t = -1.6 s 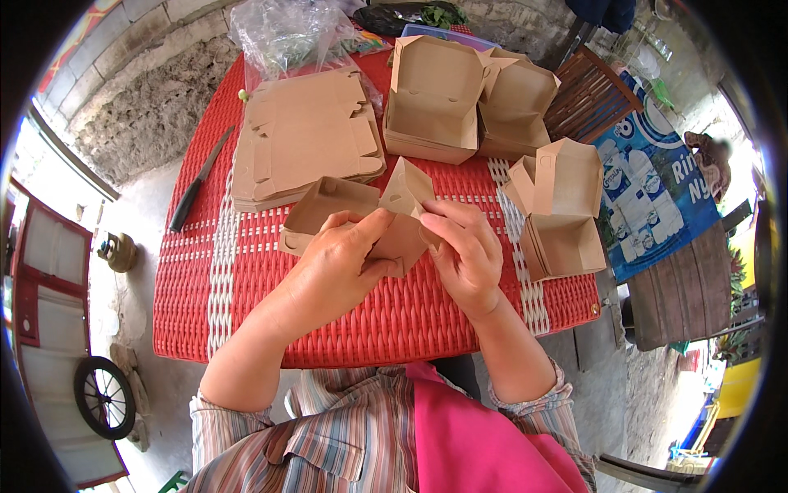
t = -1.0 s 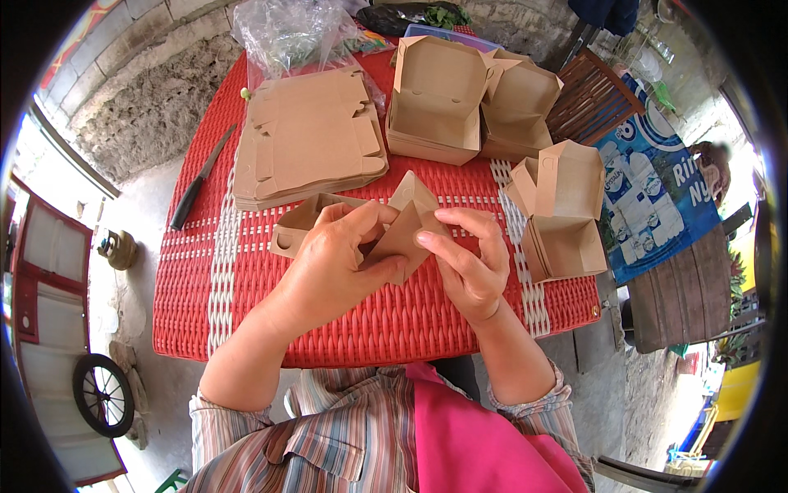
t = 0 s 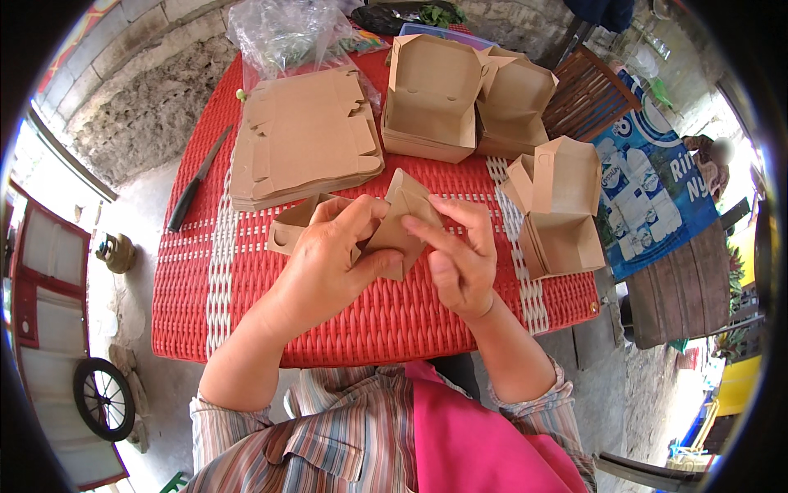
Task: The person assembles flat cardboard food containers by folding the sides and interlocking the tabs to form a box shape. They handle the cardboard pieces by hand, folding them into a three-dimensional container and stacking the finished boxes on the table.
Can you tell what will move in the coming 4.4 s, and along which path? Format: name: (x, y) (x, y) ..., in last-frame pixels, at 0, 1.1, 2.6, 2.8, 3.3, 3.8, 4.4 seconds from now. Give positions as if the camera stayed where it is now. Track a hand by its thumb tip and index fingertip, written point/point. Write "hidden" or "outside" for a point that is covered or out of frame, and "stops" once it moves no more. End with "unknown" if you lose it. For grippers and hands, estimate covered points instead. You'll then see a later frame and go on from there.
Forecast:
brown cardboard food box: (382, 234) (453, 235) (432, 339) (438, 343) (413, 323) (418, 339) (422, 336)
left hand: (393, 260)/(387, 221) (404, 317)/(427, 317) (348, 321)/(370, 264) (353, 335)/(378, 269) (341, 263)/(360, 246) (345, 271)/(357, 305) (372, 282)/(372, 262)
right hand: (431, 240)/(415, 215) (518, 223)/(493, 197) (522, 288)/(488, 255) (530, 281)/(479, 264) (464, 256)/(457, 252) (467, 271)/(467, 282) (484, 257)/(479, 264)

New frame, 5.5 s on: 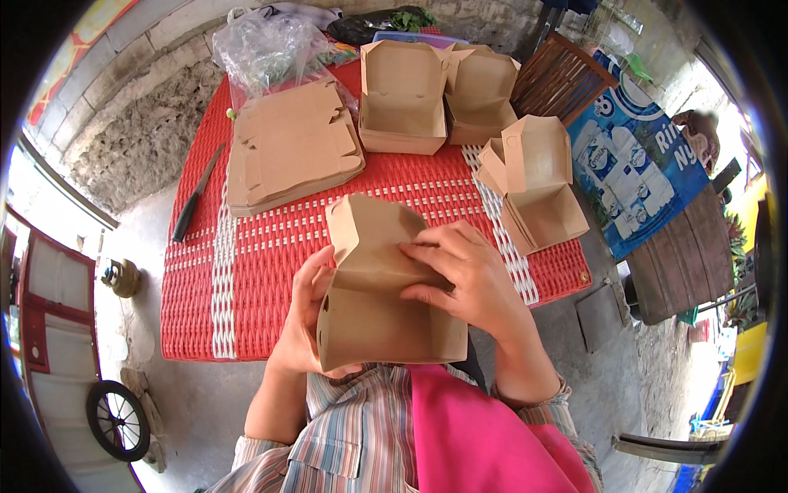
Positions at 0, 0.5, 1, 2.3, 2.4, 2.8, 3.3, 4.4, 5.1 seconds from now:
brown cardboard food box: (384, 290) (385, 309) (391, 296) (380, 256) (375, 255) hidden hidden hidden hidden
stack of nested cardboard boxes: (538, 187) (538, 187) (538, 187) (475, 160) (451, 167) (375, 222) (351, 239) (364, 252) (382, 240)
left hand: (366, 377)/(323, 243) (347, 320)/(327, 252) (365, 288)/(345, 259) (328, 250)/(333, 238) (330, 250)/(335, 241) (325, 255)/(329, 236) (285, 263)/(312, 247) (296, 252)/(316, 246) (325, 246)/(314, 230)
right hand: (409, 288)/(410, 246) (414, 294)/(417, 287) (421, 282)/(417, 271) (473, 245)/(468, 237) (458, 255)/(450, 247) (412, 312)/(400, 298) (391, 339)/(374, 318) (425, 239)/(417, 219) (437, 232)/(440, 199)

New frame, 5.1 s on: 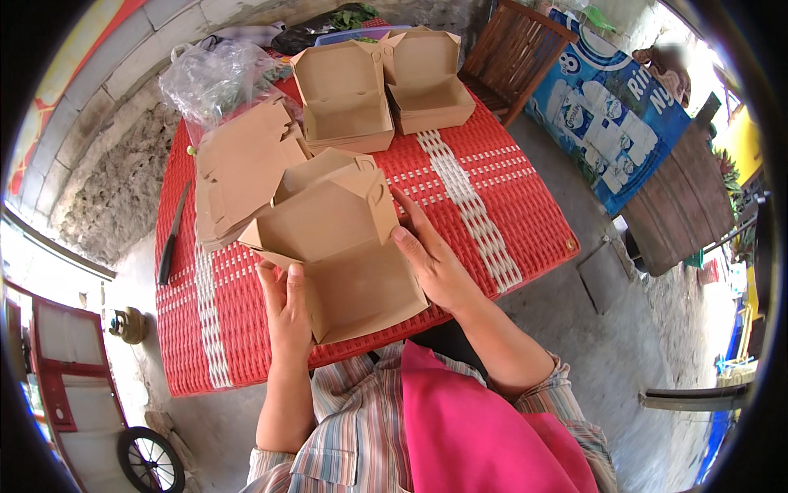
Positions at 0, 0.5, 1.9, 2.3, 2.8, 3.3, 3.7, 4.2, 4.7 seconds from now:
stack of nested cardboard boxes: (342, 249) (351, 248) (363, 249) (365, 253) (366, 244) (498, 169) (493, 162) stops
left hand: (289, 266)/(280, 250) (301, 260)/(293, 246) (320, 267)/(296, 238) (323, 263)/(323, 241) (310, 265)/(299, 236) (298, 269)/(297, 254) (261, 214)/(248, 188) (256, 212)/(253, 200) (250, 214)/(254, 201)
right hand: (395, 231)/(397, 194) (406, 224)/(403, 186) (390, 235)/(388, 209) (388, 241)/(389, 211) (411, 319)/(397, 312) (524, 228)/(518, 224) (467, 265)/(462, 257) (415, 264)/(409, 256) (353, 235)/(348, 229)

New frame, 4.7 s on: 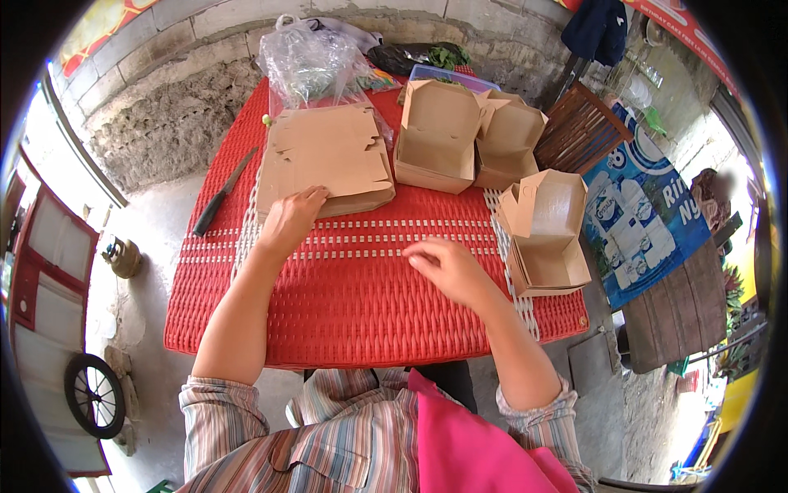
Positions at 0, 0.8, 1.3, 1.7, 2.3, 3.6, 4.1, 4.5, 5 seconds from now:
flat die-cut cardboard box blank: (324, 153) (348, 177) (382, 233) (373, 260) (382, 274) (375, 266) (367, 264) stops
left hand: (317, 204)/(324, 194) (340, 234)/(333, 221) (278, 238)/(283, 219) (384, 389)/(367, 314) (356, 376)/(364, 351) (363, 374)/(377, 352) (363, 379)/(375, 348) (340, 381)/(355, 352) (333, 380)/(352, 353)
right hand: (413, 260)/(408, 253) (383, 218)/(383, 205) (408, 306)/(387, 273) (374, 365)/(363, 332) (418, 369)/(400, 351) (405, 370)/(389, 348) (393, 368)/(384, 344) (405, 362)/(396, 346) (445, 337)/(440, 323)

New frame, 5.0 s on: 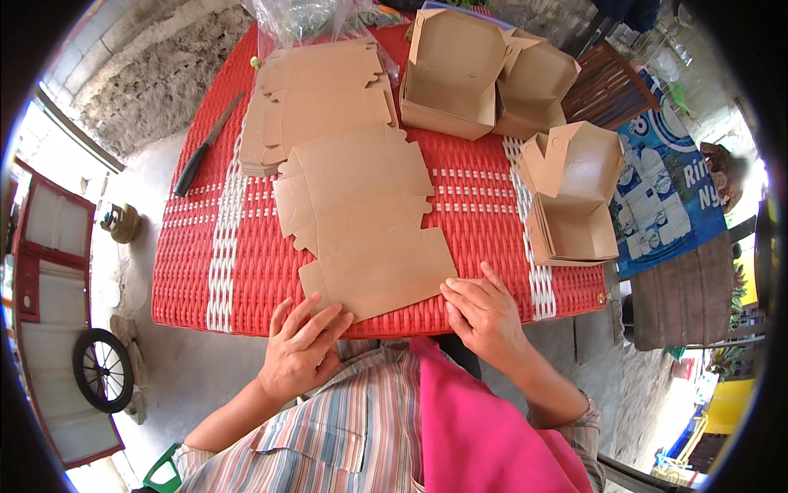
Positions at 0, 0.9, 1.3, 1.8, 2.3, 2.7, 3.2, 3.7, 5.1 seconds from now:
flat die-cut cardboard box blank: (359, 222) (407, 282) (413, 256) (411, 257) (407, 290) (408, 291) (405, 274) (408, 260) (402, 256)
left hand: (328, 350)/(348, 321) (339, 346)/(367, 317) (370, 303)/(335, 253) (373, 303)/(329, 237) (346, 349)/(365, 333) (346, 353)/(364, 332) (362, 339)/(357, 310) (366, 309)/(336, 233) (375, 352)/(393, 323)
right hand: (452, 304)/(447, 288) (474, 328)/(453, 313) (468, 296)/(481, 262) (462, 292)/(499, 234) (468, 334)/(457, 322) (476, 331)/(453, 321) (462, 317)/(468, 295) (455, 307)/(500, 244) (433, 334)/(421, 318)

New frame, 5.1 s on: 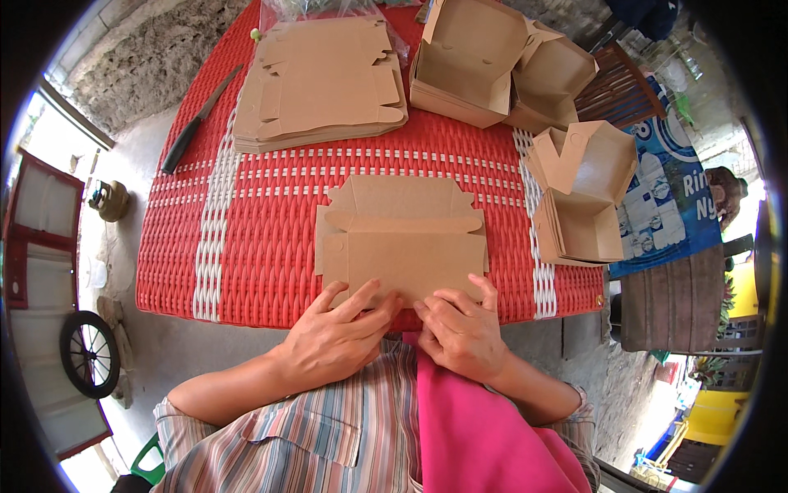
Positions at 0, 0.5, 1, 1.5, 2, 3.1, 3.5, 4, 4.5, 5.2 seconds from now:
flat die-cut cardboard box blank: (401, 244) (401, 246) (403, 247) (413, 299) (415, 281) (413, 230) stops
left hand: (370, 344)/(390, 314) (331, 344)/(358, 307) (317, 296)/(304, 248) (328, 360)/(331, 355) (351, 337)/(357, 311) (369, 275)/(334, 197) (370, 273)/(361, 217) (381, 325)/(381, 291) (349, 318)/(356, 287) (346, 282)/(336, 253)
right hand: (430, 327)/(420, 310) (457, 321)/(451, 305) (479, 293)/(495, 259) (465, 346)/(441, 334) (466, 328)/(462, 305) (427, 302)/(423, 272) (405, 315)/(406, 281) (399, 318)/(399, 295) (437, 301)/(435, 286) (472, 276)/(486, 254)

